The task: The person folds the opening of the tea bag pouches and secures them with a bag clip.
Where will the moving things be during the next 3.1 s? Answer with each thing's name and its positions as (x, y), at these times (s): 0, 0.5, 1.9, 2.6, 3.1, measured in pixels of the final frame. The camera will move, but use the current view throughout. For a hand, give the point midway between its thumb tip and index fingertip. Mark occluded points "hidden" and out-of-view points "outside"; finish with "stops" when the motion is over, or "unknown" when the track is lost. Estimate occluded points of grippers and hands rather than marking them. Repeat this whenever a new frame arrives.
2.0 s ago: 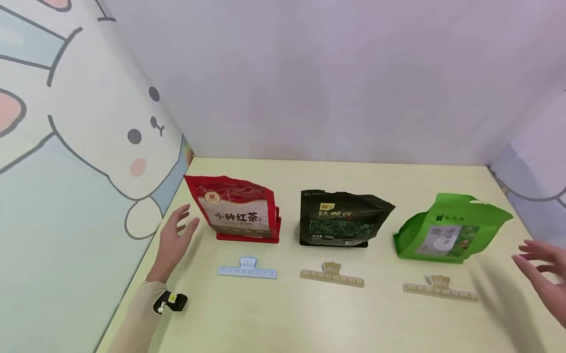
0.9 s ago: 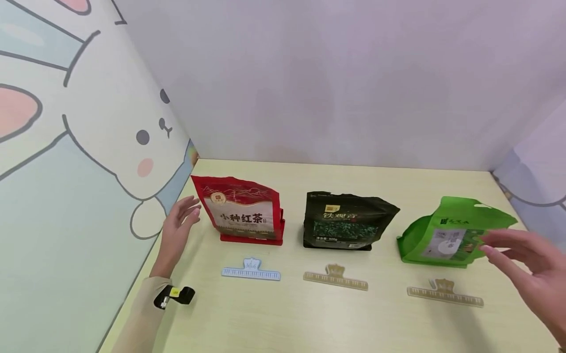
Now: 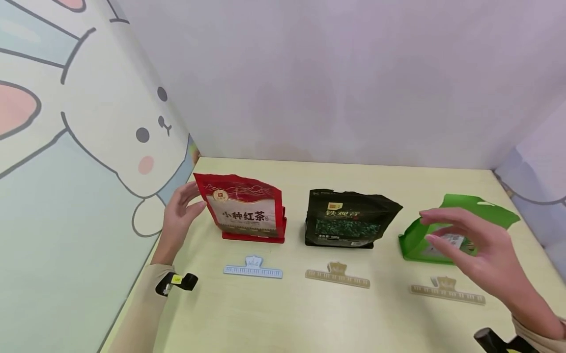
left hand: (196, 192) (197, 183) (210, 172) (233, 175) (241, 180)
right hand: (434, 232) (399, 223) (320, 219) (290, 212) (276, 206)

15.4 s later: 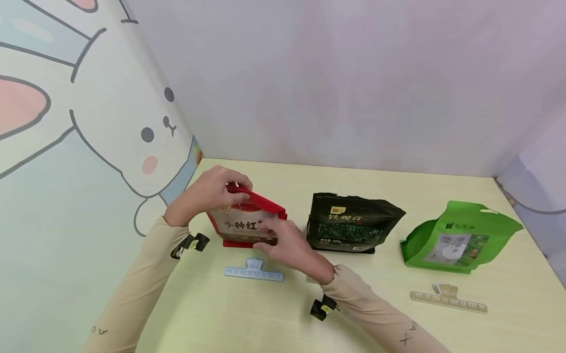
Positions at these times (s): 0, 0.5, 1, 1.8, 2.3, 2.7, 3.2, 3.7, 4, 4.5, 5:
right hand: (253, 243) (251, 254) (249, 260) (250, 270) (252, 270) (255, 271) (254, 271) (251, 272) (248, 273) (249, 275) (249, 270)

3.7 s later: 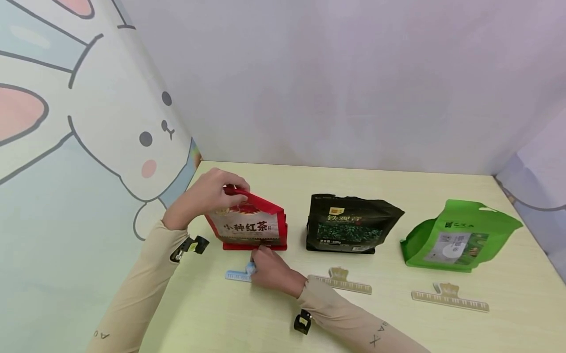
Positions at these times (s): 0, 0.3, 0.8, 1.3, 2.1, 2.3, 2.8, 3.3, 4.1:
light blue bag clip: (252, 275) (252, 274) (252, 272) (252, 267) (254, 261) (256, 257) (258, 252) (261, 245) (264, 232)
right hand: (251, 274) (248, 275) (249, 277) (249, 273) (253, 266) (255, 262) (258, 257) (261, 252) (266, 237)

